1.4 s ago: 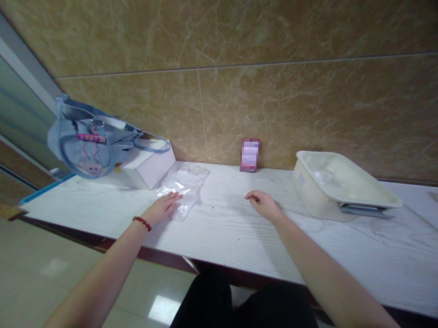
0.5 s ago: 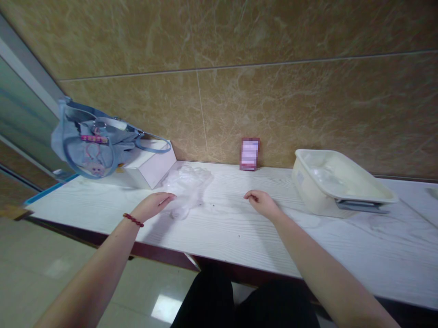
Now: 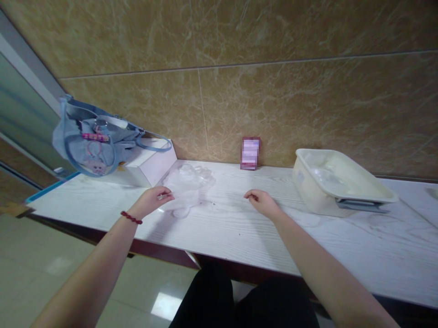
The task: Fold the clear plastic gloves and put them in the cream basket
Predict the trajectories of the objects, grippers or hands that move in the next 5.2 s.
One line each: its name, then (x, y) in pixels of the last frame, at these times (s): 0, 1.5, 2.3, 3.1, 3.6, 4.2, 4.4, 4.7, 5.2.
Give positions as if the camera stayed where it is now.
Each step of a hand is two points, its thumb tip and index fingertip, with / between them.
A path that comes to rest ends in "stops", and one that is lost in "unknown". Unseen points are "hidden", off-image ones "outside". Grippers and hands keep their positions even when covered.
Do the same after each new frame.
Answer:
clear plastic glove: (185, 189) (186, 192) (178, 195) (154, 150) (204, 145) (235, 202) (242, 200) (253, 185) (253, 170)
left hand: (174, 198)/(171, 198) (183, 201)/(180, 206) (168, 186)/(166, 191) (144, 124)/(145, 127) (213, 124)/(213, 127) (245, 182)/(243, 180) (241, 178)/(241, 171) (243, 156)/(239, 154) (243, 148)/(242, 146)
right hand: (251, 198)/(245, 199) (215, 201)/(211, 197) (190, 219)/(188, 218) (170, 238)/(171, 225) (176, 232)/(175, 222) (255, 176)/(254, 173) (260, 166)/(260, 166) (267, 153)/(267, 154) (276, 153)/(273, 151)

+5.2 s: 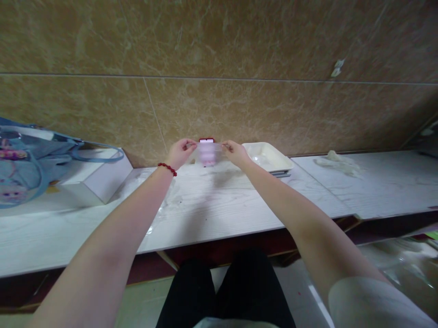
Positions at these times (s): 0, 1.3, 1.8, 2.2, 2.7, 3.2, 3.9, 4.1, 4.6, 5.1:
clear plastic glove: (209, 164) (213, 196) (214, 196) (214, 197) (215, 199) (214, 198) (216, 197) (217, 197) (223, 195) (222, 195)
left hand: (196, 147)/(196, 145) (194, 195)/(192, 193) (193, 186)/(185, 176) (203, 192)/(199, 172) (203, 194)/(201, 179) (199, 200)/(201, 194) (199, 195)/(200, 181) (209, 182)/(209, 175) (220, 188)/(222, 187) (217, 183)/(218, 182)
right hand: (222, 147)/(221, 147) (231, 211)/(227, 211) (223, 197)/(219, 194) (204, 186)/(205, 184) (206, 195)/(206, 194) (209, 196)/(208, 193) (227, 182)/(227, 181) (232, 179)/(234, 178) (232, 178)/(235, 179) (231, 183)/(231, 184)

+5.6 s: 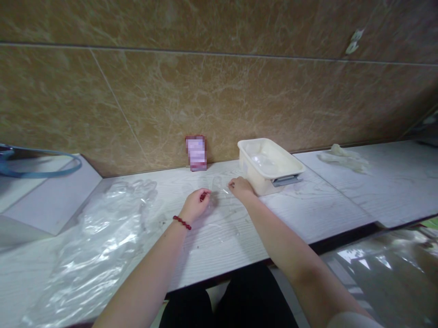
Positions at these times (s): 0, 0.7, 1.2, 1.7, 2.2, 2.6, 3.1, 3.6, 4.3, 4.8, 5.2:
left hand: (209, 195)/(212, 194) (209, 196)/(212, 194) (211, 196)/(214, 194) (215, 192)/(217, 188) (212, 194)/(214, 192) (211, 196)/(213, 192) (211, 196)/(210, 192) (222, 208)/(221, 198) (186, 231)/(190, 225) (191, 246)/(195, 245) (188, 220)/(187, 220)
right hand: (230, 186)/(230, 186) (230, 184)/(230, 184) (229, 178)/(227, 179) (220, 178)/(217, 179) (224, 184)/(221, 184) (225, 197)/(221, 194) (226, 202)/(222, 194) (227, 204)/(222, 194) (233, 201)/(229, 195) (241, 244)/(231, 230) (232, 218)/(228, 210)

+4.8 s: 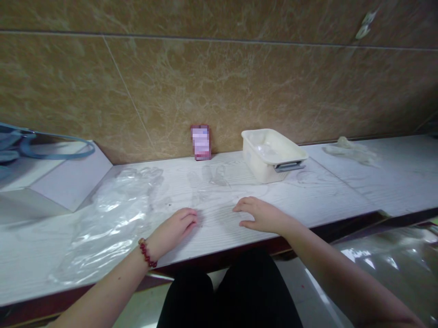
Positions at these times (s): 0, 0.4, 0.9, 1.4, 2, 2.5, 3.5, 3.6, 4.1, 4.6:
clear plastic glove: (217, 197) (215, 189) (209, 175) (208, 177) (207, 177) (208, 178) (209, 177) (210, 176) stops
left hand: (196, 224)/(199, 225) (192, 200)/(191, 201) (192, 171)/(189, 172) (194, 176)/(188, 167) (191, 176)/(188, 169) (205, 181)/(208, 173) (191, 183)/(189, 176) (200, 187)/(200, 179) (212, 187)/(213, 188) (211, 184)/(212, 175)
right hand: (243, 224)/(234, 212) (234, 202)/(231, 194) (225, 174)/(225, 176) (223, 171)/(225, 172) (223, 170)/(226, 169) (207, 176)/(208, 169) (228, 180)/(225, 176) (231, 182)/(227, 179) (231, 186)/(223, 180) (220, 176)/(218, 175)

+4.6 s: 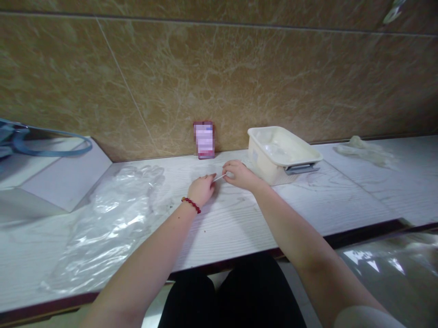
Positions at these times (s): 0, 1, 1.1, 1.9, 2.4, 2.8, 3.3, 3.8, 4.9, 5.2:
clear plastic glove: (216, 175) (209, 182) (210, 180) (213, 175) (208, 168) (209, 178) (216, 192) (256, 150) (271, 149) (278, 145)
left hand: (215, 185)/(215, 175) (196, 180)/(202, 171) (196, 179)/(200, 171) (202, 180)/(203, 168) (202, 177)/(198, 162) (198, 172)/(203, 173) (213, 187)/(215, 191) (211, 181)/(212, 178) stops
right hand: (225, 176)/(222, 176) (220, 174)/(216, 171) (222, 173)/(217, 170) (230, 159)/(221, 161) (216, 170)/(214, 170) (214, 174)/(215, 174) (218, 176)/(218, 177) (258, 133)/(259, 135) (261, 143)/(258, 140) (262, 132)/(261, 132)

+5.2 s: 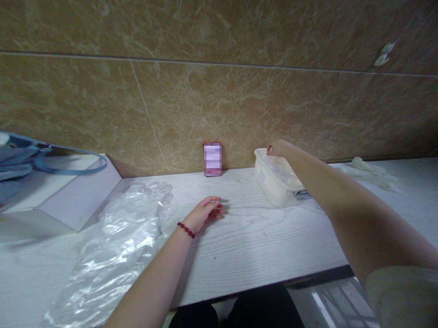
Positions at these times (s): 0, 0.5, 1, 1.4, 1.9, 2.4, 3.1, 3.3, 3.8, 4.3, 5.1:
clear plastic glove: hidden (113, 253) (113, 253) (113, 253) (107, 266) outside (206, 188) (215, 181) (221, 224) (218, 228) (220, 230)
left hand: (220, 203)/(221, 201) (230, 216)/(231, 213) (135, 304)/(144, 267) (92, 325)/(111, 295) outside/(114, 320) outside (183, 161)/(182, 158) (186, 172)/(186, 168) (205, 260)/(207, 253) (167, 218)/(161, 211) (184, 216)/(184, 203)
right hand: (269, 154)/(268, 153) (256, 170)/(255, 170) (218, 222)/(216, 221) (198, 255)/(194, 253) outside/(113, 314) outside (227, 161)/(228, 159) (241, 172)/(239, 169) (245, 251)/(240, 248) (245, 262)/(239, 254) (216, 243)/(213, 234)

